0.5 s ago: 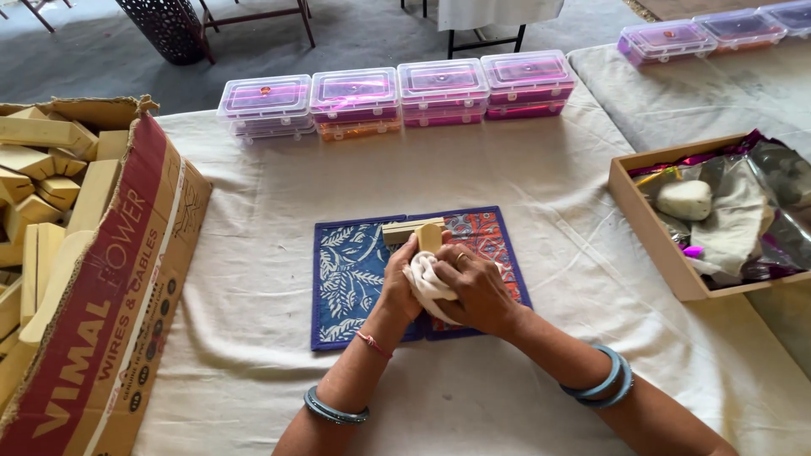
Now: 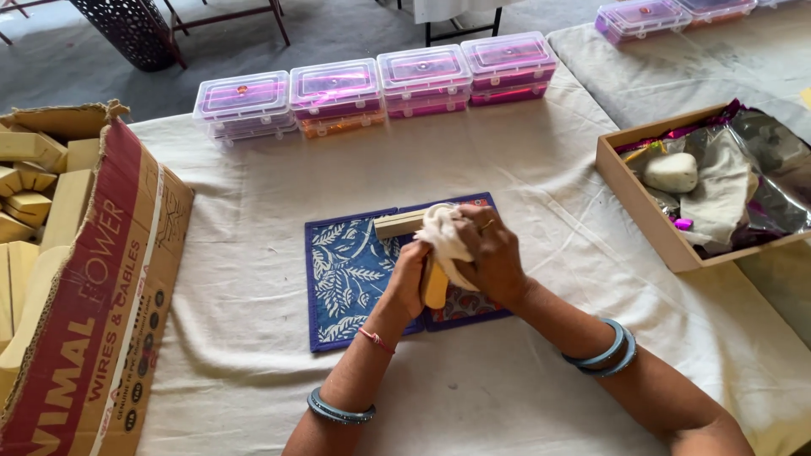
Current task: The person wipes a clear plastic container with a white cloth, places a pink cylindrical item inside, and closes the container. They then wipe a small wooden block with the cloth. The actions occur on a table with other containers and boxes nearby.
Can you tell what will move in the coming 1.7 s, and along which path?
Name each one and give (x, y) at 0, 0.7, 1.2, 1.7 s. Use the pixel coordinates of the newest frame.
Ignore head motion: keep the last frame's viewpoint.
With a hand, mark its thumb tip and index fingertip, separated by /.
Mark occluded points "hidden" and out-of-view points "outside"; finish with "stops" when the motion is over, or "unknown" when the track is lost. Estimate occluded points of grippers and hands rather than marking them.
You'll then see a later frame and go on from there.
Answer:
white cloth: (445, 241) (460, 244) (440, 269) (428, 296)
small wooden block: (436, 276) (440, 276) (438, 237) (437, 245)
right hand: (443, 247)/(455, 219) (459, 256)/(463, 231) (442, 286)/(442, 256) (440, 308)/(434, 282)

